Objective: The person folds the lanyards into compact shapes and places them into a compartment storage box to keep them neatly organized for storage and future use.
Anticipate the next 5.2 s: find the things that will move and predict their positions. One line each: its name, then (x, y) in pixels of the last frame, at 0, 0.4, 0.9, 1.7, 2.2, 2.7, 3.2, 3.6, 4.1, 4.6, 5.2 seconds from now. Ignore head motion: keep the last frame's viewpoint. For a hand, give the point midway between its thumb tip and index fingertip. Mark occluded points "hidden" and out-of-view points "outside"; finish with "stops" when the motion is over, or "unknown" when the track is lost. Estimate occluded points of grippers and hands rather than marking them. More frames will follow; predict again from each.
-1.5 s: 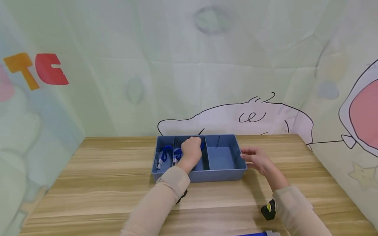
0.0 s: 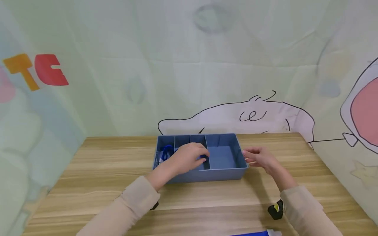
blue lanyard with white clip: (251, 234) (251, 234) (251, 234) (251, 234) (209, 232) (196, 219) (198, 199) (199, 191) (199, 188) (197, 194) (198, 190)
left hand: (200, 158) (167, 203) outside outside outside (119, 223) (120, 205) (122, 191) (132, 176) (155, 171) (184, 171)
right hand: (234, 152) (242, 170) (239, 218) (247, 232) (259, 229) (263, 216) (266, 196) (267, 177) (254, 161) (228, 161) (205, 168)

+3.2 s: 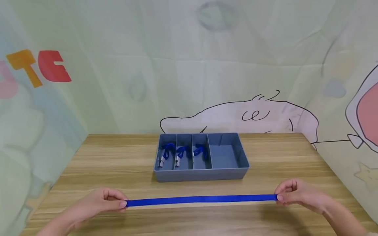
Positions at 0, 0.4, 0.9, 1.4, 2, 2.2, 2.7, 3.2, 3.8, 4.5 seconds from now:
blue lanyard with white clip: (201, 199) (203, 191) (202, 188) (200, 193) (202, 189) (202, 189) (216, 187) (210, 181) (205, 177) (213, 189)
left hand: (122, 203) (124, 189) (134, 174) (157, 169) (186, 170) (192, 170) (200, 173) (198, 168) (192, 162) (179, 170)
right hand: (269, 196) (269, 177) (257, 161) (231, 161) (207, 167) (202, 169) (197, 166) (200, 160) (204, 184) (235, 206)

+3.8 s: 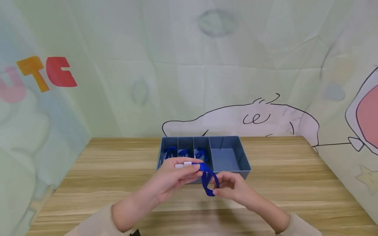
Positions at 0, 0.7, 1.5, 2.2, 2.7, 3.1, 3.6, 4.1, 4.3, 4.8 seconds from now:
blue lanyard with white clip: (207, 176) (214, 188) (208, 178) (209, 181) (210, 185) (210, 185) (209, 183) stops
left hand: (194, 164) (181, 171) (173, 174) (174, 182) (175, 187) (178, 184) (188, 181) (200, 181) (203, 181) (203, 181)
right hand: (206, 185) (237, 207) (239, 181) (236, 178) (237, 181) (233, 179) (224, 176) (210, 179) (208, 180) (205, 179)

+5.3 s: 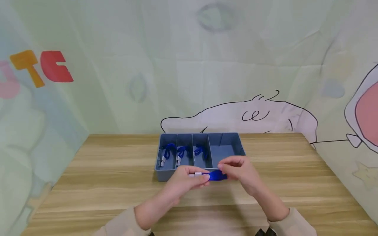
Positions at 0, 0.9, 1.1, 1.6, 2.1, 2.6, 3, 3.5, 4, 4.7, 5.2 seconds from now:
blue lanyard with white clip: (213, 176) (214, 178) (213, 177) (211, 179) (209, 173) (208, 174) (197, 174) (205, 176) stops
left hand: (202, 174) (197, 173) (196, 174) (195, 174) (192, 171) (189, 172) (184, 171) (190, 173) (197, 176) (199, 173) (201, 172)
right hand: (209, 167) (217, 186) (219, 183) (219, 183) (214, 170) (215, 172) (219, 174) (209, 174) (210, 175) (203, 174) (204, 173)

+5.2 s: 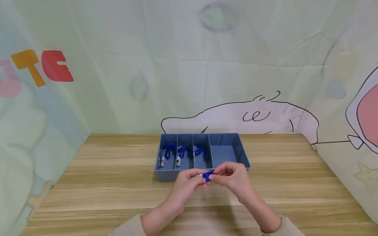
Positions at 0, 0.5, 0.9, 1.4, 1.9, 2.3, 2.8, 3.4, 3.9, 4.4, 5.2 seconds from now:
blue lanyard with white clip: (207, 176) (209, 178) (211, 190) (210, 194) (208, 192) (210, 188) (207, 185) (205, 176) (209, 170) (214, 159) (216, 151)
left hand: (202, 173) (203, 177) (202, 190) (200, 195) (198, 193) (199, 190) (196, 186) (196, 177) (200, 171) (205, 160) (207, 151)
right hand: (205, 174) (205, 176) (206, 188) (204, 191) (204, 187) (210, 179) (231, 156) (236, 152) (237, 157) stops

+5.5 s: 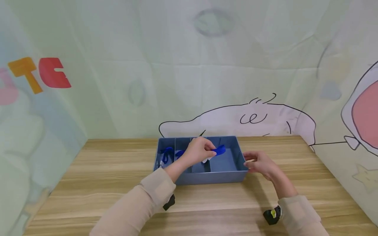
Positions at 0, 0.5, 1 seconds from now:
blue lanyard with white clip: (217, 151) (223, 151) (228, 156)
left hand: (209, 152) (215, 152) (219, 154)

